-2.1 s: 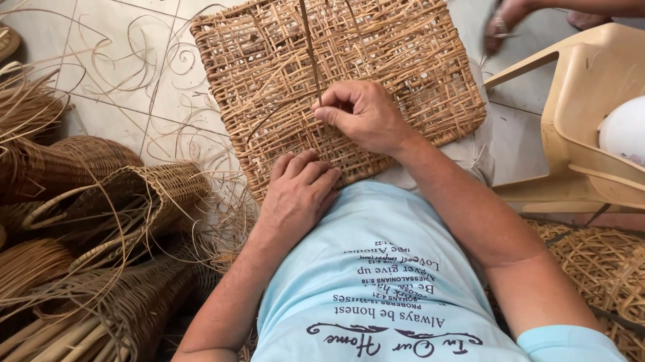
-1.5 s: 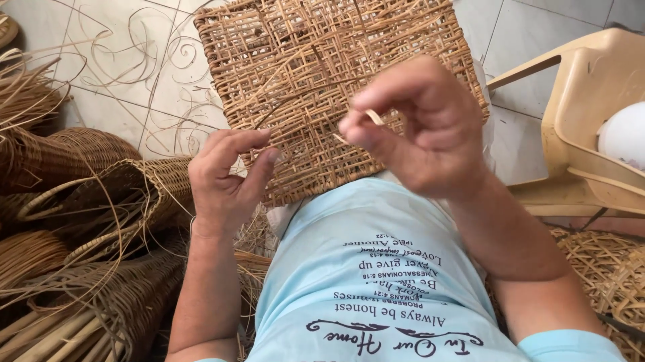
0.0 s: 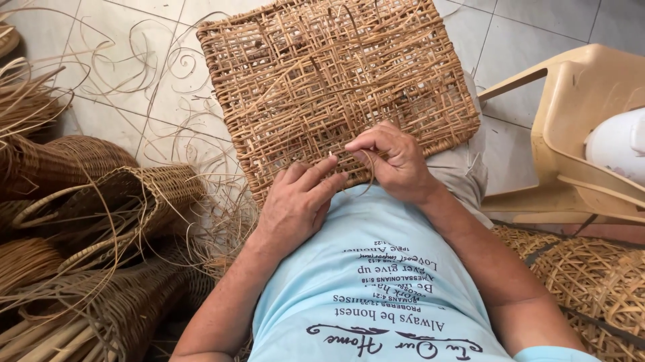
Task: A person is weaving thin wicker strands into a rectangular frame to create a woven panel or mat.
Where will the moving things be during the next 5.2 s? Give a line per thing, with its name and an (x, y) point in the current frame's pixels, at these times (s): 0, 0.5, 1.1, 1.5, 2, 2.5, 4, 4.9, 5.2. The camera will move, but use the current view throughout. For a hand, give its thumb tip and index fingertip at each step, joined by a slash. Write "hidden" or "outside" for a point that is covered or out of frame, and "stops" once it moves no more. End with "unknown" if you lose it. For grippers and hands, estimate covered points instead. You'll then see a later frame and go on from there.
thin wicker strand: (370, 171) (372, 155) (370, 173) (368, 180) (364, 144) (365, 140) (356, 194) stops
left hand: (331, 192)/(346, 177) (328, 189)/(345, 171) (319, 157)/(323, 139) (336, 170)/(343, 158) (333, 184)/(344, 175) stops
right hand: (352, 150)/(349, 147) (352, 137)/(347, 137) (357, 140)/(354, 138) (359, 142)/(354, 139) (346, 128)/(340, 139) (346, 127)/(341, 137) (357, 169)/(348, 170) (359, 164)/(352, 171) (356, 167)/(354, 174)

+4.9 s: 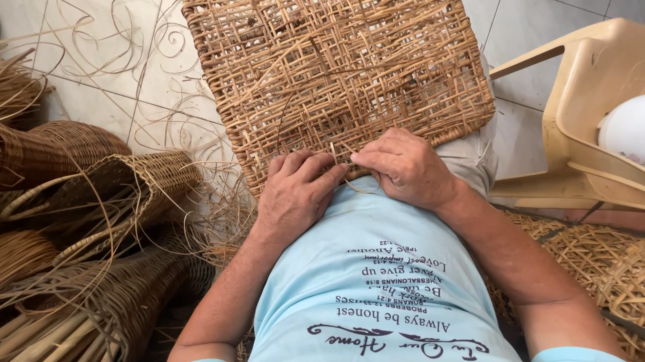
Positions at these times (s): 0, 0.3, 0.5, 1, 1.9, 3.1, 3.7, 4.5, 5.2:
thin wicker strand: (359, 190) (359, 190) (359, 190) (358, 189) (349, 166) (348, 165) (350, 163) (340, 167) (342, 167)
left hand: (337, 178)/(345, 170) (337, 177)/(345, 170) (338, 177)/(344, 170) (335, 177)/(343, 168) (321, 136)/(324, 129) (320, 132)/(322, 131) (325, 140)/(327, 126) (319, 144)/(322, 135) (321, 151)/(320, 135)

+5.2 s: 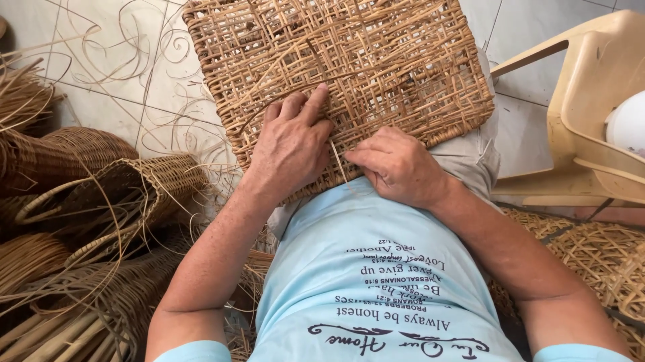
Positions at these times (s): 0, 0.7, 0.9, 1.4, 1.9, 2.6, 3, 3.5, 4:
thin wicker strand: (341, 167) (343, 164) (345, 162) (341, 156) (341, 147) (331, 139) (305, 89) (278, 53) (300, 68)
left hand: (320, 151)/(320, 136) (320, 151)/(322, 134) (323, 152)/(326, 131) (321, 153)/(326, 130) (327, 134)/(322, 129) (318, 104)/(311, 107) (266, 46)/(271, 57) outside (266, 24)/(251, 24)
right hand: (352, 158)/(349, 161) (354, 154)/(348, 159) (353, 151)/(349, 157) (354, 151)/(348, 158) (347, 147)/(342, 153) (337, 134)/(327, 134) (342, 147)/(331, 147) (341, 145)/(331, 143) (314, 119)/(329, 124)

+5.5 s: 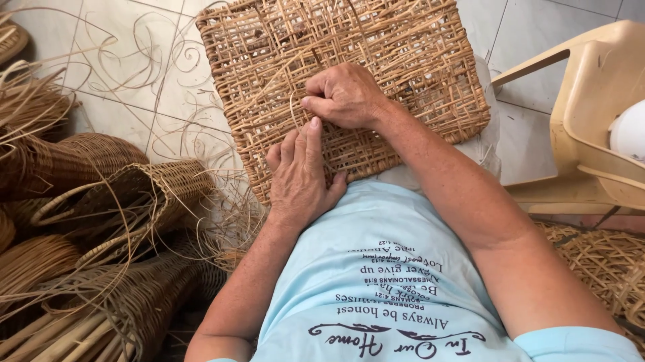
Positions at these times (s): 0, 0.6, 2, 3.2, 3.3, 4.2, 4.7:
thin wicker strand: (293, 106) (324, 70) (350, 134) (361, 99) (361, 99) (353, 99) (341, 91)
left hand: (344, 172)/(314, 123) (303, 137)/(307, 120) (313, 130)/(313, 123) stops
right hand: (307, 100)/(332, 104) (317, 44)/(318, 45) (341, 103)/(339, 97) (335, 93)/(336, 89) (336, 93)/(336, 89) (329, 95)/(330, 95) (323, 90)/(322, 89)

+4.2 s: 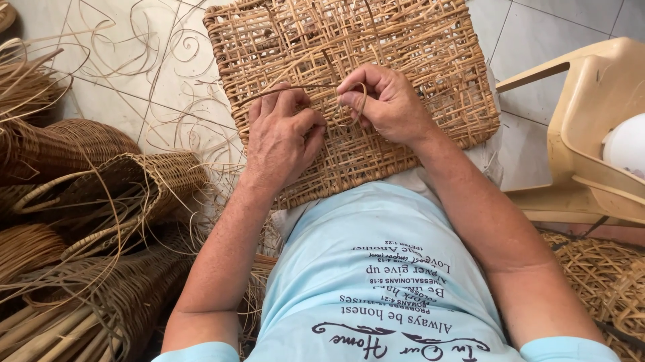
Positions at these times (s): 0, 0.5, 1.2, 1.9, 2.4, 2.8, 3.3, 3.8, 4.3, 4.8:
thin wicker strand: (364, 101) (352, 92) (348, 160) (345, 161) (350, 161) (363, 150) (363, 134) (369, 151) (379, 139) (383, 137)
left hand: (322, 126)/(320, 125) (321, 127)/(320, 124) (324, 130)/(320, 124) (322, 130)/(316, 106) (332, 139)/(316, 97) (326, 142)/(314, 104) (329, 143)/(312, 104) (329, 141)/(322, 88) (325, 144)/(316, 90) (326, 149)/(312, 88)
right hand: (339, 96)/(341, 95) (334, 90)/(333, 89) (334, 125)/(330, 133) (340, 136)/(335, 132) (345, 134)/(338, 124) (362, 111)/(355, 104) (366, 94)/(362, 82) (375, 113)/(368, 106) (380, 102)/(370, 100) (378, 102)/(369, 100)

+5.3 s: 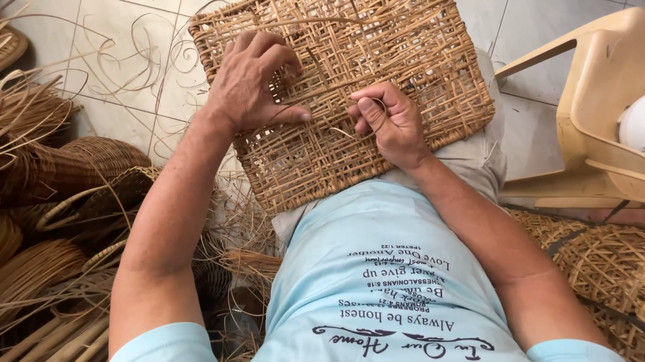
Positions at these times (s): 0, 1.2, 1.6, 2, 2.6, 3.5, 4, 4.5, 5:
left hand: (311, 121)/(292, 69) (305, 82)/(284, 38) (308, 82)/(284, 36) (306, 82)/(282, 39) (307, 81)/(280, 44) (317, 132)/(308, 87) (315, 138)/(304, 86) (307, 119)/(295, 66) (315, 118)/(296, 68)

